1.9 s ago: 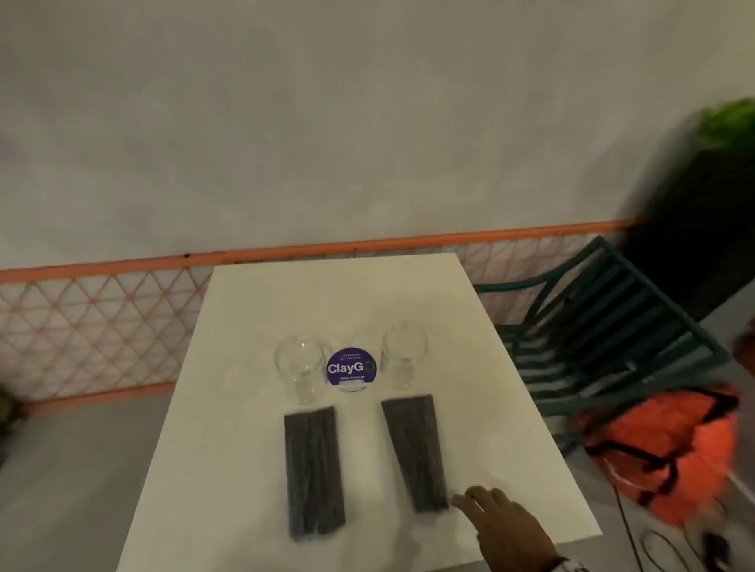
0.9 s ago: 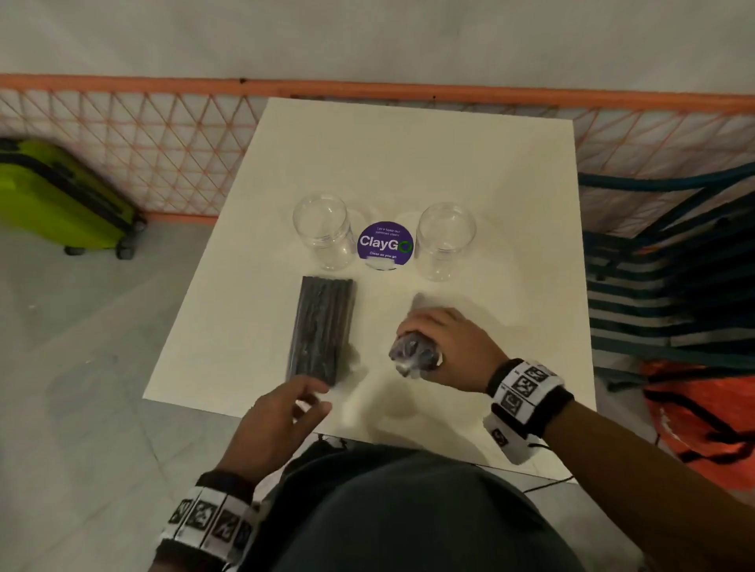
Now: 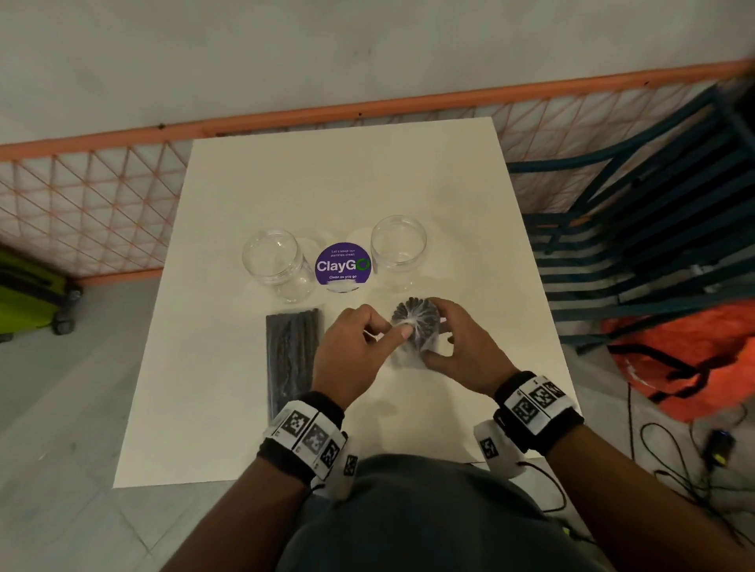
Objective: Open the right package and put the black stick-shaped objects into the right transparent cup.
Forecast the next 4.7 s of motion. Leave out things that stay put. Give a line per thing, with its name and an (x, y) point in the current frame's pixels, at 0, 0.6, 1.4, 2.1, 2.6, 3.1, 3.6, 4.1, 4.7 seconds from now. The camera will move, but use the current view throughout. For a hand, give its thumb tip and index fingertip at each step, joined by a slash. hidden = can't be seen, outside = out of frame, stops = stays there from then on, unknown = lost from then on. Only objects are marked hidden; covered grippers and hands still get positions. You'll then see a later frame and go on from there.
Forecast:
clear plastic straw bag: (415, 324) (405, 315) (408, 314) (404, 307) (413, 308) (414, 327) (404, 326) (412, 330) (416, 329)
left hand: (404, 327)/(388, 333) (396, 306)/(399, 284) (407, 290)/(405, 282) (409, 294)/(411, 245) (426, 343)/(393, 268) (410, 357)/(400, 332) (422, 350)/(398, 316) (422, 346)/(414, 327) (409, 339)/(402, 309)
right hand: (414, 360)/(422, 304) (446, 311)/(451, 291) (402, 353)/(426, 282) (387, 346)/(400, 292) (396, 330)/(409, 303) (397, 363)/(406, 312) (390, 369)/(401, 324) (407, 357)/(415, 325) (406, 348)/(414, 326)

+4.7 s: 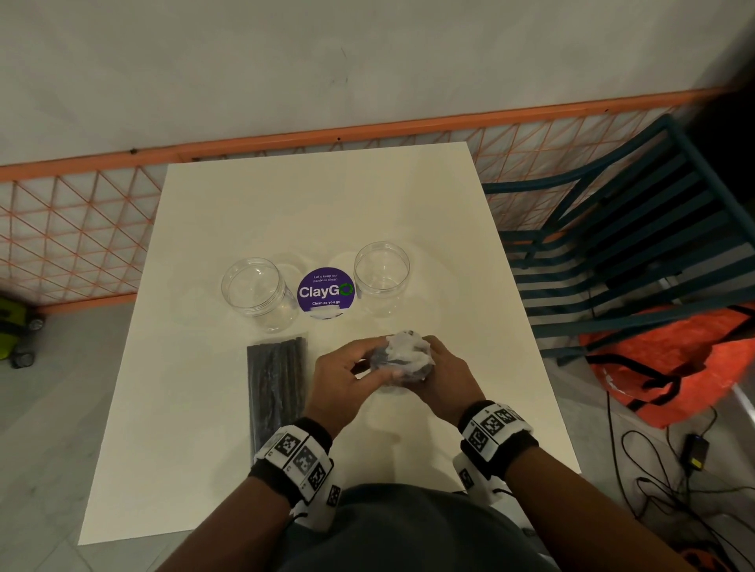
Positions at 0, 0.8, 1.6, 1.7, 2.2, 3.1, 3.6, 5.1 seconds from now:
bundle of thin black straws: (401, 361) (393, 362) (411, 360) (406, 361) (411, 342) (378, 341) (382, 210) (389, 263)
clear plastic straw bag: (402, 357) (392, 359) (403, 380) (402, 380) (400, 366) (380, 336) (383, 212) (521, 141)
left hand: (396, 370)/(389, 341) (410, 386)/(395, 349) (415, 387)/(414, 366) (412, 386)/(407, 370) (426, 390)/(414, 369) (389, 365)/(404, 343) (350, 158)/(379, 208) (335, 236)/(342, 255)
right hand: (394, 378)/(401, 353) (387, 387)/(393, 347) (403, 405)/(398, 369) (399, 404)/(402, 352) (383, 349)/(398, 329) (385, 337)/(351, 300) (357, 228)/(371, 206) (562, 96)/(541, 86)

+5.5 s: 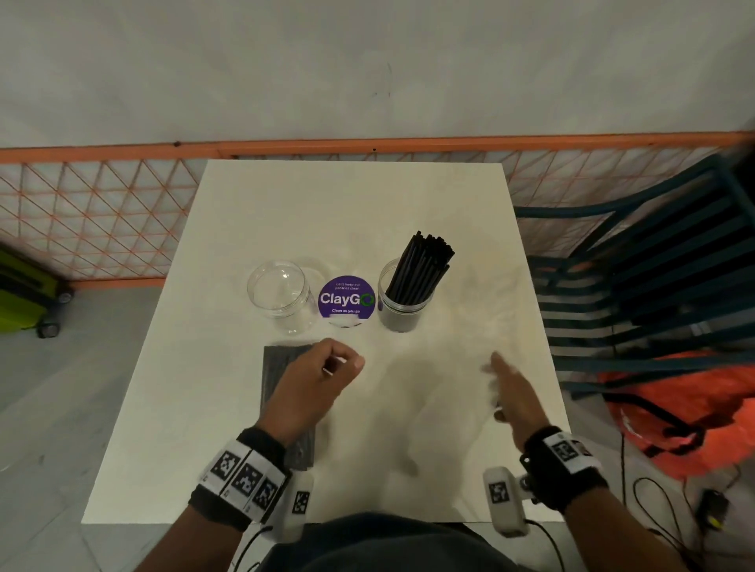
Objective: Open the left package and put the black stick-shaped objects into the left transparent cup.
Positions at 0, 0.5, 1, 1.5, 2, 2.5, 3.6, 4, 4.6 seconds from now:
bundle of thick black straws: (285, 395) (285, 395) (285, 395) (221, 407) (158, 391) (197, 364) (57, 381) (6, 444) (107, 417)
clear plastic straw bag: (285, 395) (285, 395) (285, 395) (221, 409) (157, 393) (190, 363) (52, 372) (8, 424) (108, 399)
left hand: (360, 364)/(355, 366) (347, 412)/(341, 414) (277, 434)/(251, 423) (262, 413)/(262, 402) (222, 359)/(241, 351) (235, 358)/(241, 341) (206, 337)/(210, 321) (208, 344)/(202, 337) (236, 334)/(228, 327)
right hand: (487, 358)/(480, 380) (450, 383)/(479, 350) (340, 456)/(335, 435) (297, 433)/(314, 413) (267, 406)/(287, 361) (266, 384)/(289, 336) (290, 366)/(292, 325) (280, 377)/(306, 321) (231, 416)/(261, 352)

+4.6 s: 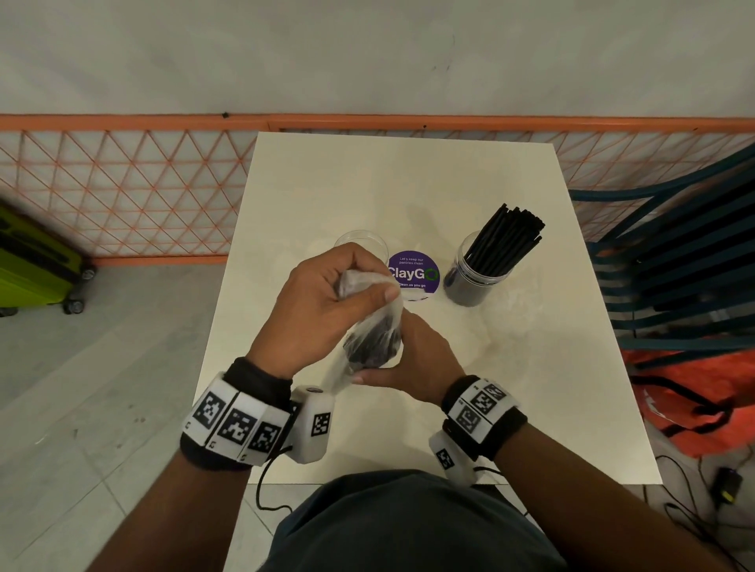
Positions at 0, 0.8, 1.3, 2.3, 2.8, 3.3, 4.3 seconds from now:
bundle of thick black straws: (372, 344) (371, 338) (369, 355) (372, 348) (381, 334) (349, 330) (401, 169)
clear plastic straw bag: (370, 328) (368, 316) (369, 347) (372, 355) (388, 318) (351, 307) (412, 142)
left hand: (394, 288)/(390, 280) (367, 346)/(321, 269) (379, 374)/(362, 345) (373, 379)/(365, 360) (386, 389)/(368, 333) (355, 376)/(363, 344) (362, 214)/(352, 165)
right hand: (353, 374)/(368, 315) (359, 366)/(377, 320) (365, 381)/(375, 333) (349, 379)/(366, 332) (357, 346)/(360, 326) (404, 326)/(390, 268) (372, 166)/(391, 149)

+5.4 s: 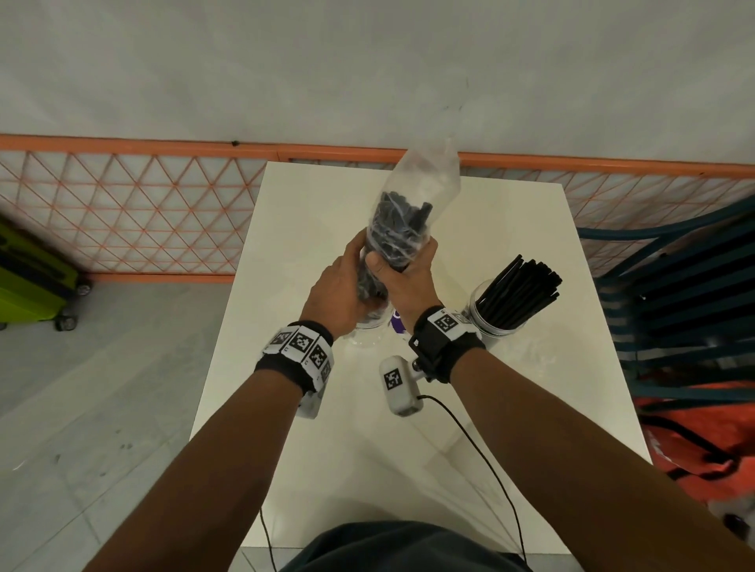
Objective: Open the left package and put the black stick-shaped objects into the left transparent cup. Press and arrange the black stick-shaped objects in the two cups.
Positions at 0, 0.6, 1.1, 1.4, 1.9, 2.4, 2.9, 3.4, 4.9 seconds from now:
bundle of thick black straws: (390, 245) (382, 275) (374, 285) (379, 284) (380, 283) (373, 289) stops
clear plastic straw bag: (405, 218) (406, 216) (404, 223) (405, 218) (443, 203) (575, 267) (487, 425) (459, 405) (459, 405)
left hand: (389, 303)/(367, 233) (385, 288)/(368, 241) (391, 297)/(364, 252) (400, 308)/(352, 239) (402, 309)/(356, 249) (353, 334)/(312, 286) (404, 307)/(343, 250) (400, 309)/(337, 254) (388, 305)/(367, 266)
right hand: (369, 259)/(404, 239) (398, 232)/(392, 227) (381, 259)/(382, 237) (419, 220)/(404, 205) (453, 159)/(451, 159) (642, 221)/(631, 230) (518, 413)/(534, 421) (552, 371)/(571, 374) (352, 287)/(370, 241)

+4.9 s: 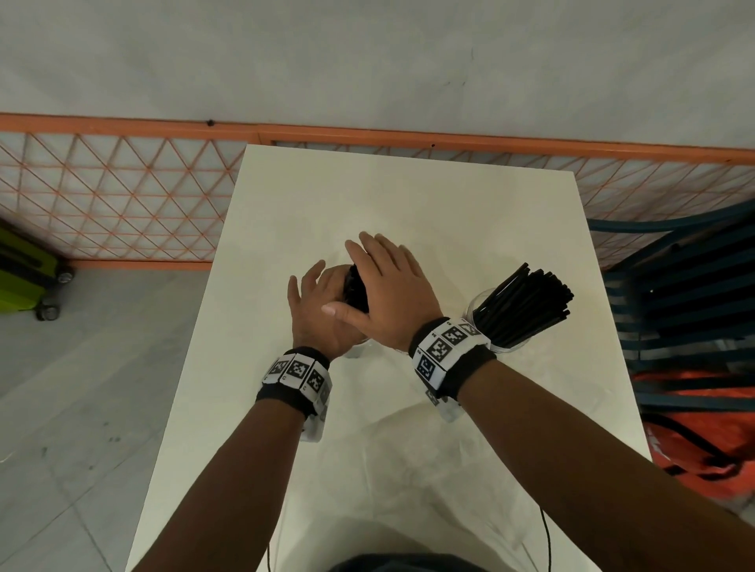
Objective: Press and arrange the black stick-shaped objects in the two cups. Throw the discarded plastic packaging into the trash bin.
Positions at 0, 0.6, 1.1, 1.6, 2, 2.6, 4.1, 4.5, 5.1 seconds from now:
bundle of thin black straws: (517, 309) (517, 309) (517, 309) (524, 304) (511, 294) (514, 295) (508, 314) stops
clear plastic straw bag: (485, 459) (485, 459) (485, 459) (485, 459) (485, 459) (485, 459) (485, 459) (485, 459) (444, 446)
clear plastic straw bag: (425, 460) (425, 460) (425, 460) (425, 460) (425, 460) (425, 460) (425, 460) (425, 460) (444, 471)
left hand: (375, 317)/(352, 272) (382, 314)/(310, 248) (546, 375)/(484, 285) (539, 319)/(516, 275) (533, 310)/(515, 277) (536, 317)/(518, 275) (546, 338)/(481, 279) (505, 510)/(468, 426) (476, 429)/(466, 417)
right hand: (330, 304)/(353, 247) (368, 288)/(378, 239) (556, 323)/(588, 274) (527, 313)/(554, 261) (530, 293)/(527, 260) (522, 294)/(535, 254) (626, 341)/(632, 327) (512, 492)/(515, 396) (456, 456)/(453, 459)

